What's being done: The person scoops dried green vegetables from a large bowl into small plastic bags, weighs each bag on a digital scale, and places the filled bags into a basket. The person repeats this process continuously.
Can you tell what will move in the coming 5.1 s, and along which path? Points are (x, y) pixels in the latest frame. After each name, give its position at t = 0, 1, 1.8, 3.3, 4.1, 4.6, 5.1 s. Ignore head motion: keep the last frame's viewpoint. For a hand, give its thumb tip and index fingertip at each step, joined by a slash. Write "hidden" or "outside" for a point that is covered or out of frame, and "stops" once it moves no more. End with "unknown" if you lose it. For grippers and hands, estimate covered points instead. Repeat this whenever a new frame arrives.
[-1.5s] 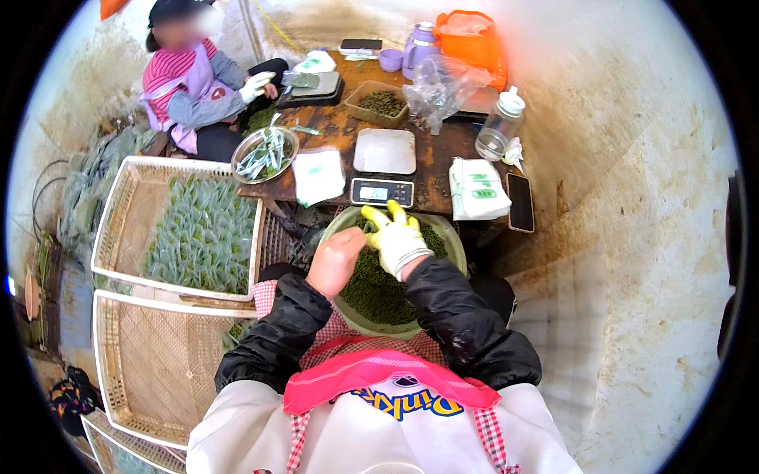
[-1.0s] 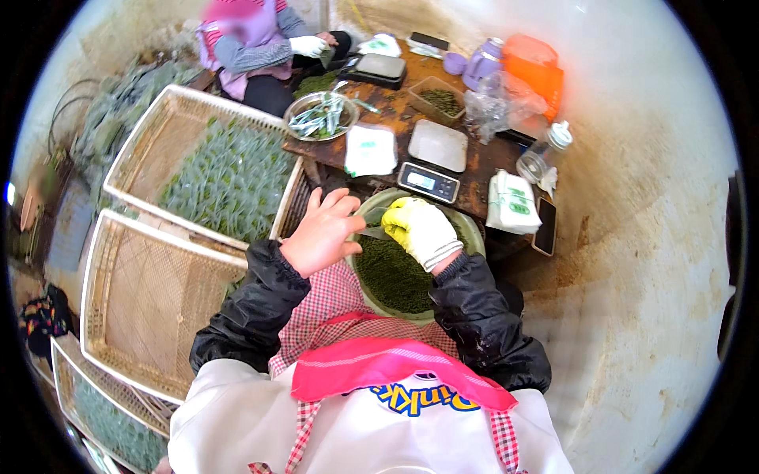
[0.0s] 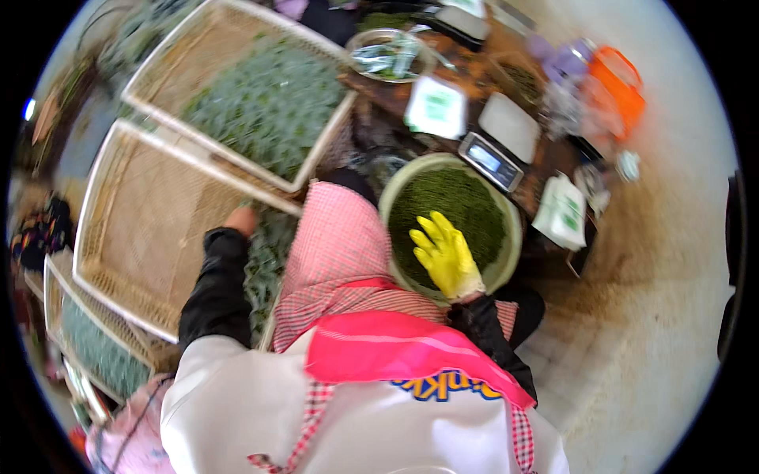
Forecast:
small clear plastic bag: hidden hidden (449, 114) (410, 187) (436, 235) (440, 242) (444, 232)
handful of dried green vegetables: hidden hidden hidden (439, 203) (487, 232) (480, 229) (457, 234)
left hand: (253, 211)/(251, 215) (422, 133)/(419, 130) (434, 133)/(424, 127) (402, 191)/(409, 187) (438, 223)/(436, 224) (436, 224)/(441, 225) (445, 226)/(452, 232)
right hand: (462, 233)/(435, 216) (424, 256)/(426, 244) (413, 252)/(411, 239) (435, 221)/(429, 197) (482, 225)/(494, 208) (487, 229)/(495, 200) (447, 238)/(474, 207)

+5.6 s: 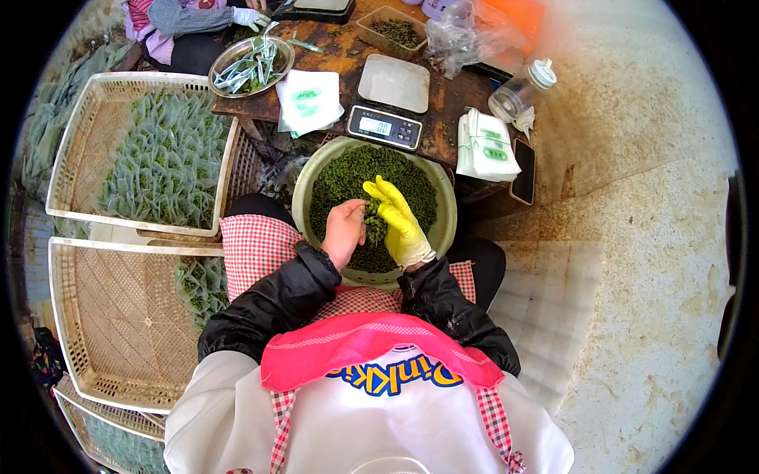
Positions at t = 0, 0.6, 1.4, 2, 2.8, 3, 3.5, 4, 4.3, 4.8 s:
small clear plastic bag: (371, 223) (371, 224) (375, 229) (371, 157) (405, 86) stops
left hand: (361, 206)/(370, 205) (362, 207)/(368, 205) (372, 210)/(380, 214) (370, 129)/(374, 133) (346, 95)/(352, 77) (363, 97)/(371, 82) (390, 104)/(390, 97) (376, 141)/(375, 138) (367, 157)/(372, 138) (381, 105)/(379, 101)
right hand: (382, 212)/(380, 181) (376, 210)/(377, 169) (390, 230)/(374, 217) (425, 189)/(416, 178) (410, 214)/(393, 202) (412, 213)/(398, 201) (409, 214)/(398, 203) (404, 212)/(393, 203) (406, 216)/(391, 204) (401, 215)/(385, 202)

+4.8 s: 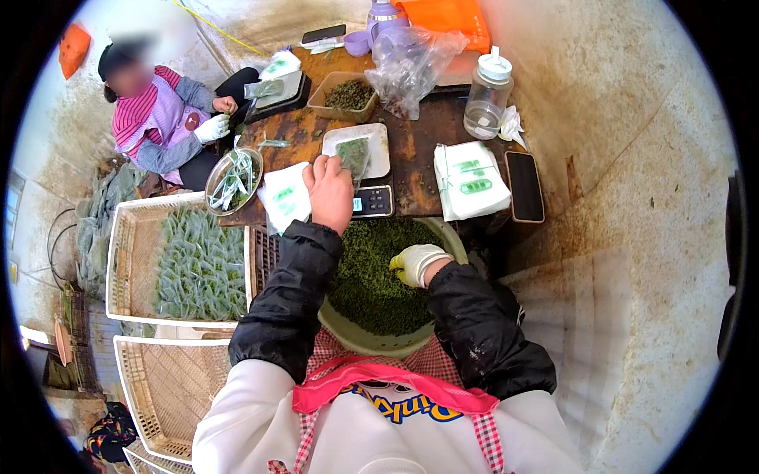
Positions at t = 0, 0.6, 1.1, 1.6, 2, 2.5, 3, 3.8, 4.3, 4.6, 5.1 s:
small clear plastic bag: (352, 156) (352, 156) (352, 156) (352, 156) (352, 156) (352, 156) (352, 156) (352, 156) (352, 156) (349, 160) (349, 264)
left hand: (349, 181)/(345, 177) (349, 227)/(345, 225) (342, 236)/(343, 226) (337, 199)/(344, 201) (317, 214)/(327, 211) (327, 209)/(338, 196) (341, 195)/(352, 182) (330, 215)/(336, 215) (328, 214)/(337, 201) (334, 193)/(344, 181) (343, 271)/(350, 262)
right hand: (409, 275)/(394, 266) (403, 269)/(395, 261) (406, 275)/(396, 268) (405, 276)/(395, 267) (405, 276)/(395, 268) (404, 276)/(394, 269) (405, 280)/(392, 271) (404, 281)/(389, 273) (405, 281)/(391, 273) (396, 264)/(381, 250) (367, 251)/(355, 230)

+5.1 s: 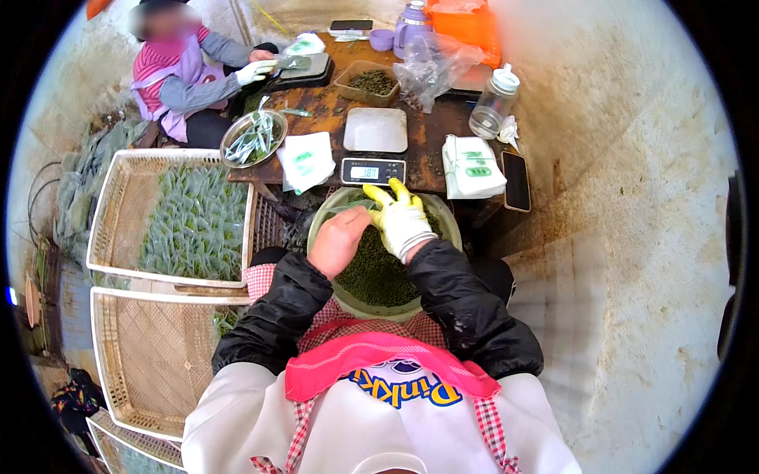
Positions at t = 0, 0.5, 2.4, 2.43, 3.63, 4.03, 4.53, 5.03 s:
small clear plastic bag: (366, 218) (243, 265) hidden hidden hidden hidden hidden hidden
small clear plastic bag: hidden hidden (333, 171) (335, 176) (334, 246) (349, 254) (377, 265) (374, 265)
left hand: (357, 227)/(366, 218) (234, 270)/(233, 270) (340, 203)/(324, 195) (349, 216)/(336, 205) (339, 260)/(344, 241) (350, 260)/(359, 252) (369, 258)/(370, 253) (365, 263)/(374, 256)
right hand: (375, 216)/(367, 195) (331, 248)/(311, 221) (350, 227)/(349, 209) (346, 216)/(346, 200) (382, 269)/(367, 244) (382, 243)/(377, 228) (395, 230)/(397, 207) (389, 223)/(380, 216)

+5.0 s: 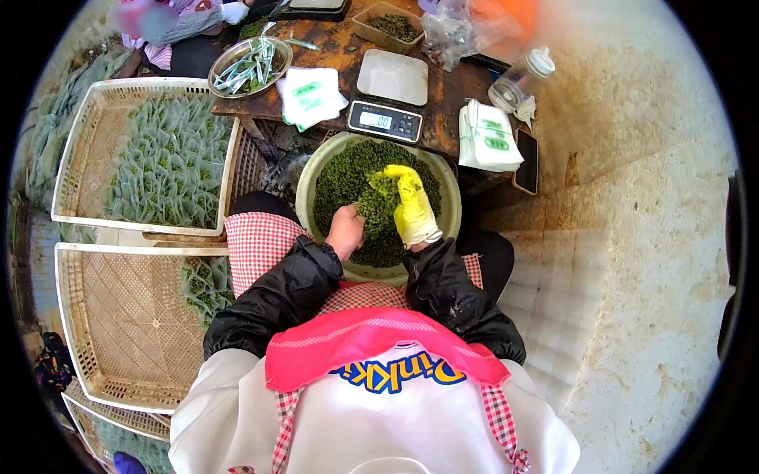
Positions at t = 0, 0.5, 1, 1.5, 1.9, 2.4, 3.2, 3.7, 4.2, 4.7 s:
small clear plastic bag: (369, 223) (362, 215) (367, 208) (376, 209) (382, 216) (380, 214) (374, 229) (395, 102) (390, 85) (390, 85)
handful of dried green vegetables: (379, 201) (382, 212) (385, 211) (391, 212) (385, 213) hidden hidden hidden hidden hidden
left hand: (360, 219)/(370, 212) (363, 224)/(367, 203) (369, 218)/(376, 202) (378, 217)/(383, 212) (366, 211)/(373, 200) (375, 215)/(382, 209) (364, 206)/(368, 204) (392, 91)/(402, 88) (353, 152)/(354, 142) (360, 130)/(362, 115)
right hand: (401, 181)/(389, 171) (382, 214)/(402, 183) (379, 216)/(382, 184) (380, 224)/(399, 189) (386, 235)/(391, 198) (389, 221)/(407, 180) (409, 228)/(378, 209) (407, 191)/(402, 174) (404, 212)/(393, 197) (399, 212)/(391, 196)

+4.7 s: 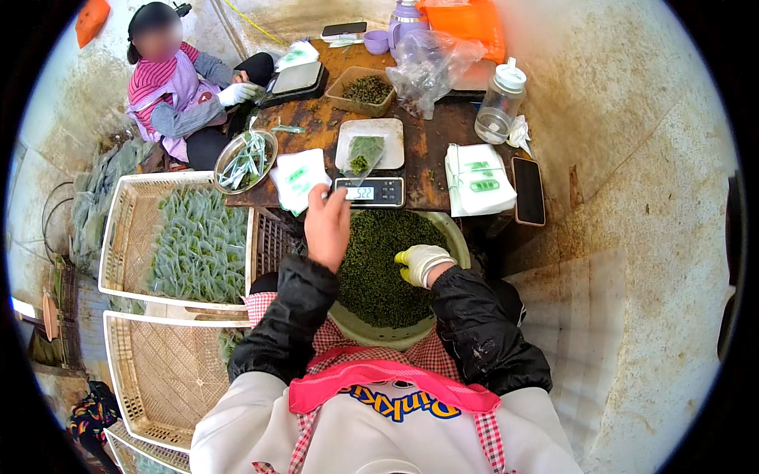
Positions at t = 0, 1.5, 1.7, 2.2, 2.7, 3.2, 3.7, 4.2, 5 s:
small clear plastic bag: (364, 155) (364, 155) (364, 155) (364, 155) (364, 155) (364, 155) (364, 155) (362, 158) (334, 265)
left hand: (346, 206)/(344, 193) (362, 224)/(364, 222) (359, 196)/(359, 195) (370, 215)/(373, 216) (375, 226)/(374, 223) (364, 210)/(360, 207) (376, 236)/(374, 229) (341, 176)/(348, 165) (316, 281)/(325, 272)
right hand: (406, 274)/(399, 259) (404, 240)/(404, 229) (404, 247)/(403, 235) (387, 226)/(381, 216) (396, 227)/(394, 221) (395, 217)/(394, 215) (385, 240)/(385, 231) (389, 249)/(376, 229) (346, 267)/(330, 258)

